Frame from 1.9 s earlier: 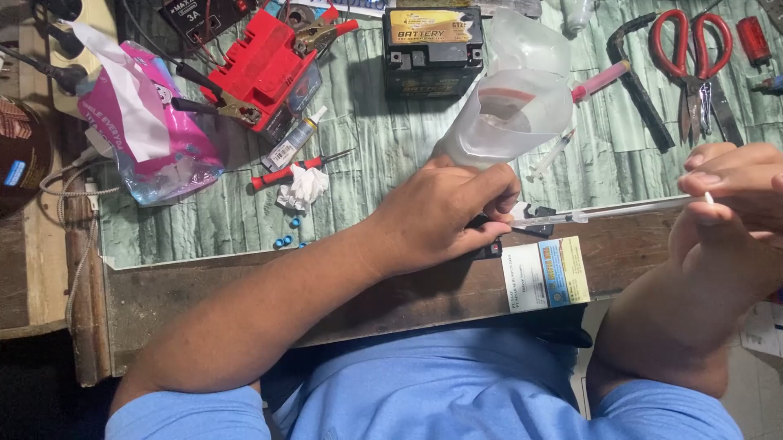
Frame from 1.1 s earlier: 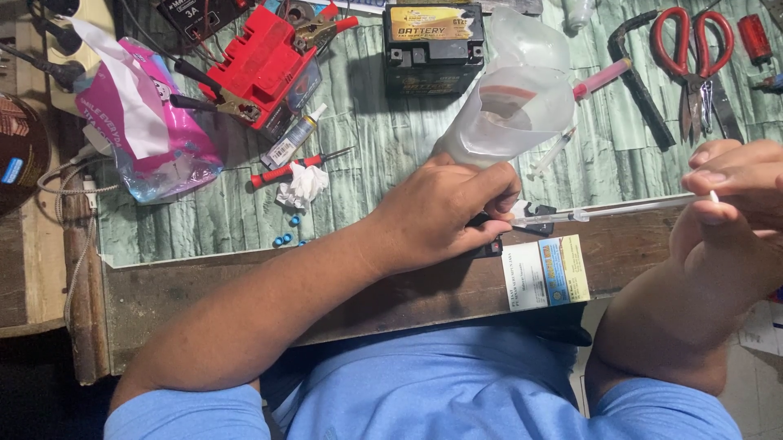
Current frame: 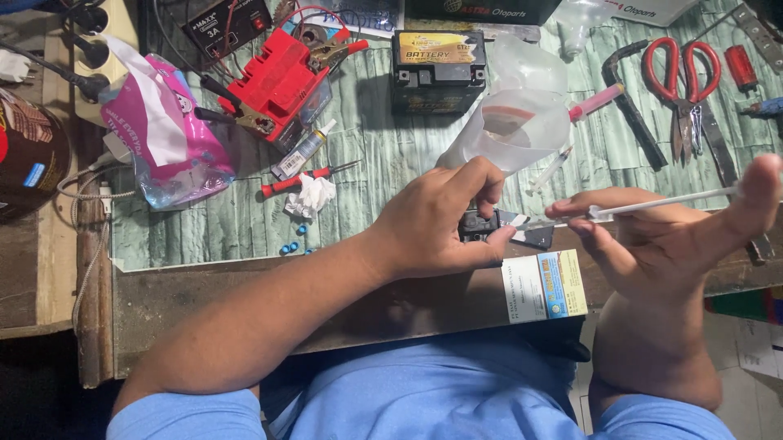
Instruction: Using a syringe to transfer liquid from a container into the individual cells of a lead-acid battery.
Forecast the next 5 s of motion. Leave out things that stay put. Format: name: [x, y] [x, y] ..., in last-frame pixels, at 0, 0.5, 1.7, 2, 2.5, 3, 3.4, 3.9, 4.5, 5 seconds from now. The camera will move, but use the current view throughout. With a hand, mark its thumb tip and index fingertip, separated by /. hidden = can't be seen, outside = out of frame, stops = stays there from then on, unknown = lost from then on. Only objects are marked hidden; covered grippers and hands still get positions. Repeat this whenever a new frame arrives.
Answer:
thin clear syringe with needle: [612, 211] [697, 113] [603, 109] [604, 109] [637, 106] [682, 129] [689, 143] [689, 174] [602, 190] [536, 208]
left hand: [507, 236]/[487, 204] [496, 229]/[465, 234] [497, 226]/[466, 233] [497, 227]/[466, 233] [496, 226]/[462, 232] [497, 225]/[464, 232] [495, 226]/[463, 232] [485, 221]/[462, 228] [482, 215]/[462, 224] [485, 213]/[464, 223]
right hand: [586, 220]/[757, 172] [782, 85]/[755, 81] [640, 96]/[679, 85] [648, 99]/[679, 86] [684, 99]/[723, 90] [753, 130]/[730, 127] [759, 139]/[743, 132] [763, 176]/[746, 160] [626, 173]/[678, 155] [551, 211]/[577, 179]

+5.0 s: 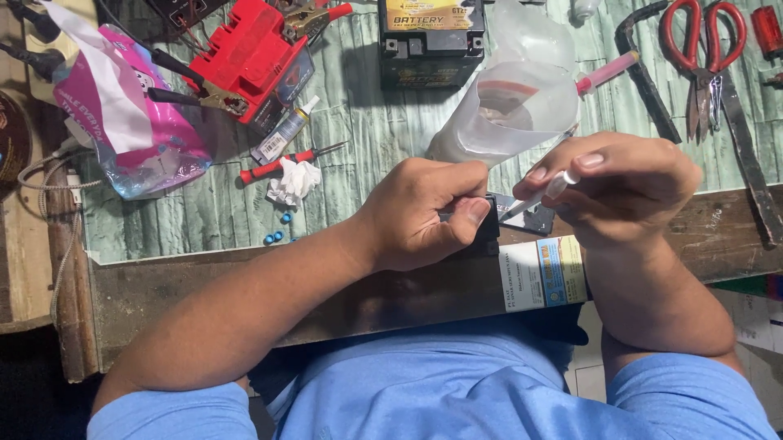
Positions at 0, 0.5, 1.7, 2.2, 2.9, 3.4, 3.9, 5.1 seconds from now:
thin clear syringe with needle: [536, 198] [499, 210] [511, 215] [511, 213] [513, 210] [518, 211] [544, 196] [570, 170]
left hand: [479, 205]/[457, 214] [486, 192]/[459, 201] [506, 223]/[506, 194] [507, 224]/[501, 198] [504, 220]/[492, 203] [496, 212]/[478, 211] [487, 183]/[465, 199] [479, 173]/[433, 193]
right hand: [553, 202]/[584, 166] [501, 219]/[514, 200] [506, 236]/[518, 191] [505, 232]/[518, 192] [503, 228]/[521, 193] [506, 225]/[522, 202] [552, 197]/[572, 173] [599, 160]/[643, 117]

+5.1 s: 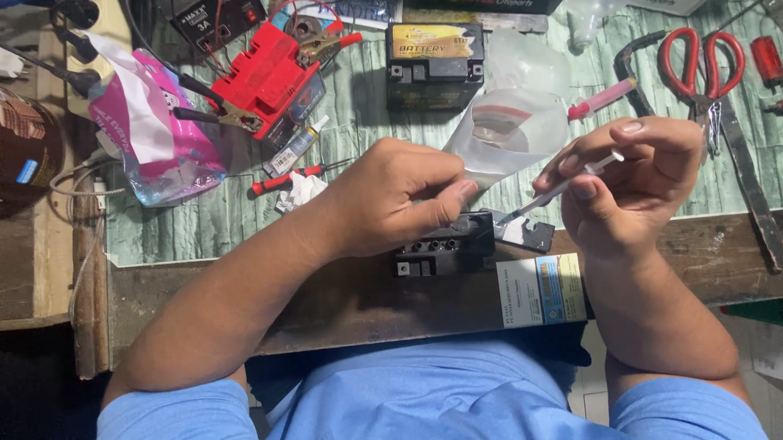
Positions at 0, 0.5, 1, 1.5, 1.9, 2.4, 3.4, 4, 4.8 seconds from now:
thin clear syringe with needle: [558, 189] [535, 205] [509, 232] [513, 239] [513, 239] [519, 237] [514, 236] [522, 234] [525, 233]
left hand: [468, 191]/[427, 208] [464, 184]/[428, 207] [475, 206]/[442, 215] [473, 242]/[490, 224] [471, 245]/[488, 234] [464, 246]/[475, 237] [478, 251]/[486, 234] [473, 243]/[472, 220] [476, 244]/[460, 216]
right hand: [585, 181]/[626, 142] [552, 202]/[589, 173] [502, 234]/[541, 211] [498, 236]/[538, 230] [498, 240]/[533, 228] [525, 244]/[528, 224] [520, 241]/[535, 221] [526, 240]/[565, 223] [548, 225]/[612, 213]

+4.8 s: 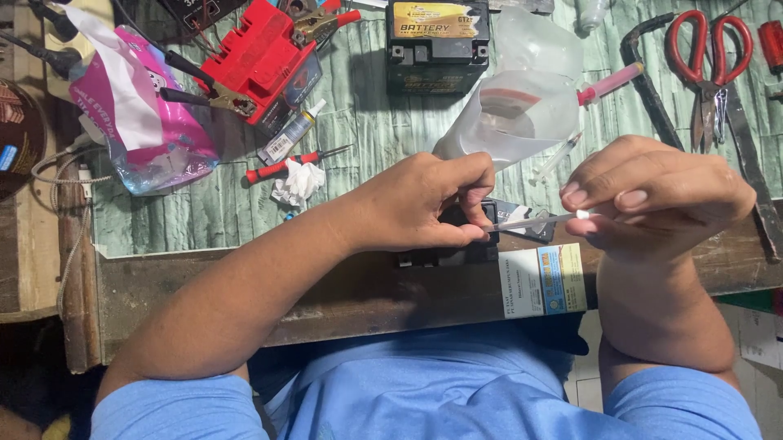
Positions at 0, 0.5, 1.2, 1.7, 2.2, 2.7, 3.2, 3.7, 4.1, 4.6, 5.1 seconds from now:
thin clear syringe with needle: [532, 222] [536, 221] [543, 221] [544, 218] [544, 223] [547, 224] [550, 224] stops
right hand: [556, 215]/[624, 202] [574, 210]/[640, 199] [590, 204]/[678, 189] [596, 236]/[649, 175] [605, 242]/[604, 204] [645, 248]/[622, 219] [658, 234]/[649, 220] [652, 238]/[678, 210] [655, 239]/[686, 207] [657, 236]/[677, 216] [651, 231]/[677, 218]

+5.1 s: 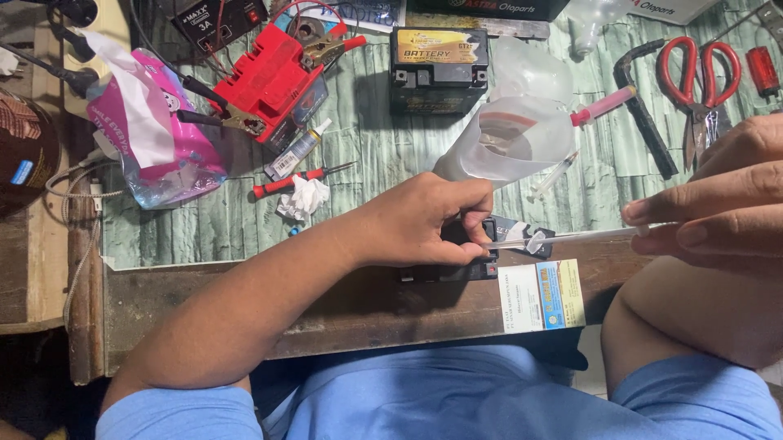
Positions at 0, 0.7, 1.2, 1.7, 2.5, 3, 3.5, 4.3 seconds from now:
thin clear syringe with needle: [553, 240] [552, 236] [543, 223] [532, 198] [541, 190] [699, 139] [702, 42] [598, 69]
left hand: [478, 248]/[465, 228] [478, 249]/[466, 227] [477, 250]/[471, 222] [493, 244]/[469, 206] [499, 251]/[477, 203] [487, 221]/[432, 209] [480, 241]/[432, 229] [481, 242]/[436, 233]
right hand: [647, 248]/[670, 237] [615, 251]/[637, 208] [560, 267]/[559, 185] [536, 247]/[530, 145] [536, 230]/[612, 118] [745, 49]/[724, 47] [777, 20]/outside [593, 57]/[631, 55]

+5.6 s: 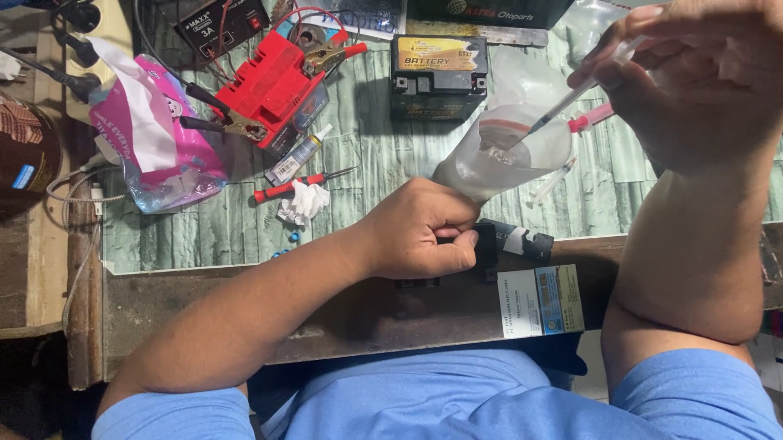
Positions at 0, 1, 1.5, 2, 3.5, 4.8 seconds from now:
thin clear syringe with needle: [587, 84] [651, 204] [672, 245] [603, 234] [553, 239] [529, 248]
left hand: [472, 239]/[431, 237] [474, 227]/[433, 239] [467, 212]/[433, 229] [468, 212]/[435, 230] [475, 213]/[458, 229] [480, 258]/[496, 247]

